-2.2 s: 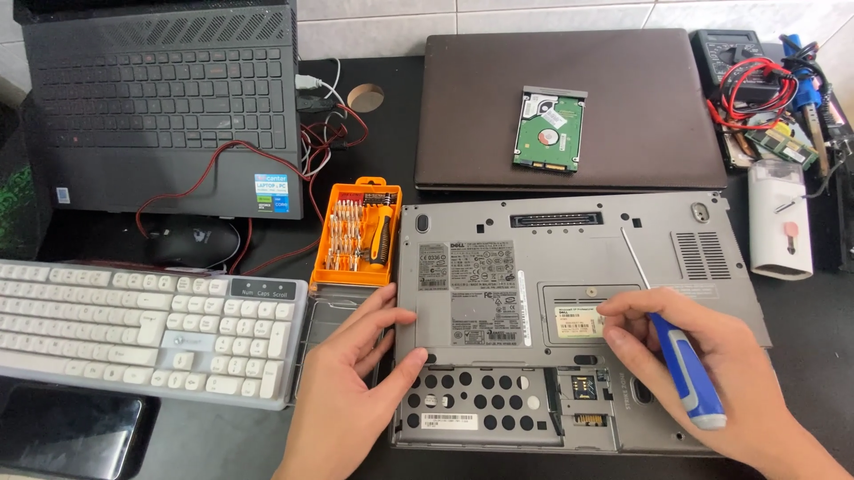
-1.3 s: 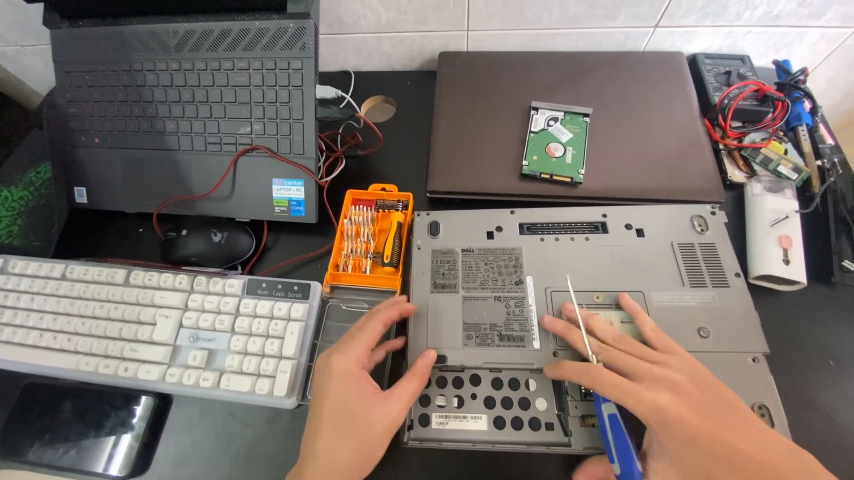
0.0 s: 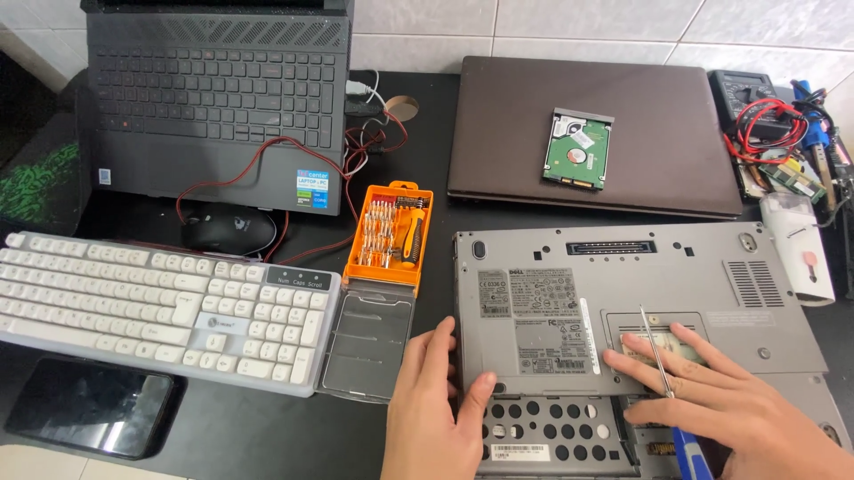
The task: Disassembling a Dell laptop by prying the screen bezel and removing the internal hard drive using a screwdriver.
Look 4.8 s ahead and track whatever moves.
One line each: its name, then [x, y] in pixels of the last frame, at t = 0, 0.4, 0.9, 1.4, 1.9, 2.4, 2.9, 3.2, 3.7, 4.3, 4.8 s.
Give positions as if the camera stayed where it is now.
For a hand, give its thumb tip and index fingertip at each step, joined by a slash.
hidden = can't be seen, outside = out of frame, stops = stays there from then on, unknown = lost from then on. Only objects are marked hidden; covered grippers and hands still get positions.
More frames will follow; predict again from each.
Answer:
blue-handled screwdriver: [677, 421] [675, 426] [676, 426] [679, 426] [681, 421] [549, 409] [529, 408] [598, 336] [590, 299] stops
left hand: [487, 372]/[450, 322] [486, 407]/[486, 400] [460, 366]/[490, 401] [467, 362]/[492, 398] [467, 361]/[475, 382] [449, 351]/[453, 313] [453, 357]/[460, 323] [454, 354]/[462, 325] [455, 356]/[464, 328] [463, 395]/[467, 361] [469, 411]/[473, 378]
right hand: outside/[624, 429] outside/[619, 429] outside/[618, 426] outside/[617, 425] outside/[619, 419] [520, 445]/[515, 424] [495, 418]/[498, 398] [577, 346]/[551, 298] [670, 324]/[561, 251] [508, 373]/[479, 343] [488, 400]/[486, 366]

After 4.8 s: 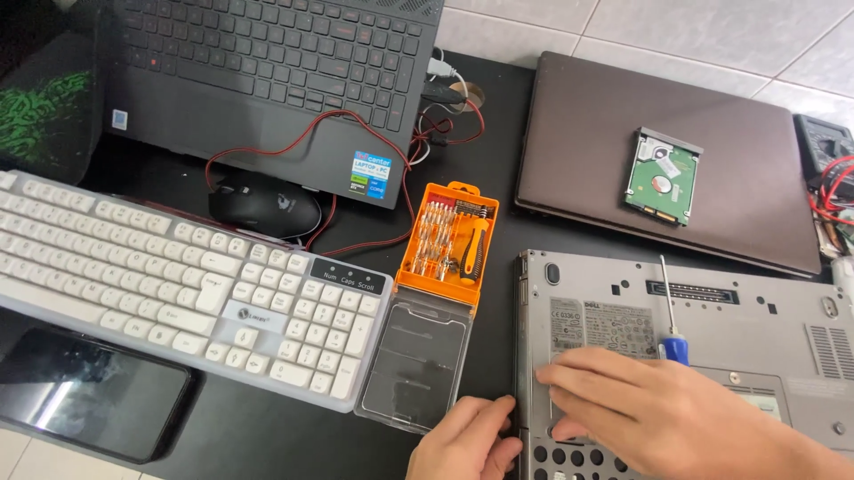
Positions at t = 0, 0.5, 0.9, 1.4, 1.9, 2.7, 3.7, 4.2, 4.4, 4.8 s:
left hand: [508, 438]/[513, 402] [506, 435]/[512, 397] [517, 336]/[529, 299] [525, 306]/[531, 298] [507, 288]/[526, 296] [493, 292]/[522, 298] [501, 293]/[537, 295] [497, 288]/[533, 295] stops

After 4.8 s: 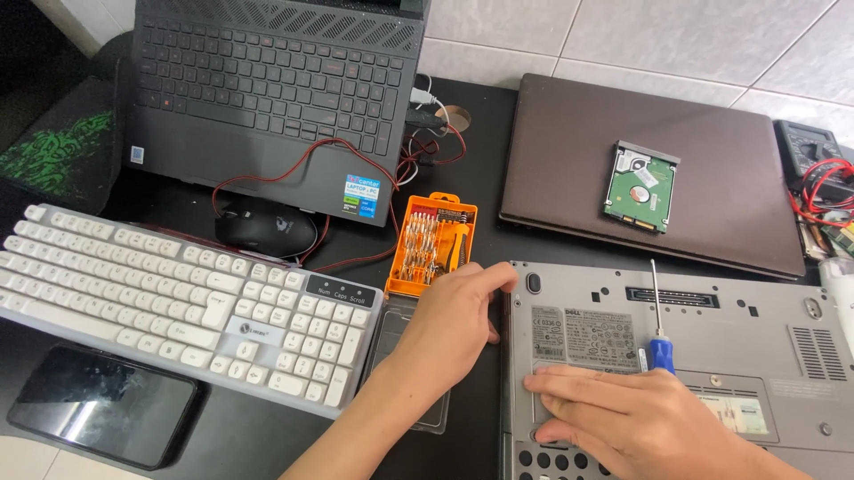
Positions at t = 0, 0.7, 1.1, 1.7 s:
blue-handled screwdriver: [660, 347] [660, 347] [650, 358] [699, 382]
right hand: [539, 436]/[543, 402] [551, 448]/[550, 407] [621, 412]/[629, 377] [716, 401]/[706, 359]

